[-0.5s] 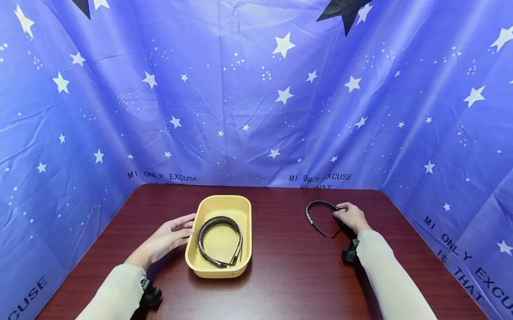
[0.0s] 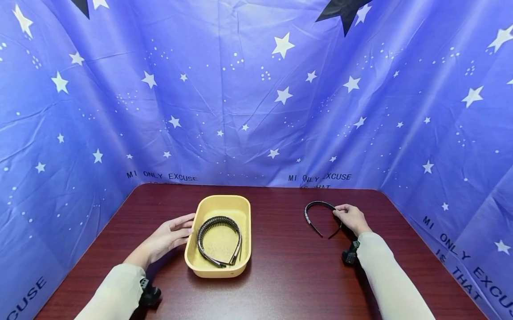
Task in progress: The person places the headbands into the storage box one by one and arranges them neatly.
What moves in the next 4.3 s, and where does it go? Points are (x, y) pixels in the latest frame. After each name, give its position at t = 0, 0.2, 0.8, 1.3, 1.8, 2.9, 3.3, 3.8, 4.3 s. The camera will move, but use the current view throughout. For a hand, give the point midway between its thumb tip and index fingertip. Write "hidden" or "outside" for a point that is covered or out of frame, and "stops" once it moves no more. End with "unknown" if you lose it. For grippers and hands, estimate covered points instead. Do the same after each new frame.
black toothed headband: (318, 203) (318, 203) (319, 205) (316, 202) (310, 199) (284, 196) (271, 195) (257, 194) (241, 197)
right hand: (339, 212) (339, 212) (340, 213) (337, 212) (332, 208) (303, 204) (290, 204) (274, 202) (260, 205)

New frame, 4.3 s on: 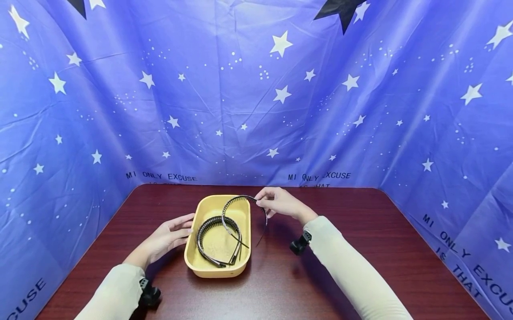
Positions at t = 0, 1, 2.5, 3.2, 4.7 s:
black toothed headband: (240, 196) (224, 208) (219, 215) stops
right hand: (259, 204) (240, 213) (235, 220) (234, 220) (260, 218)

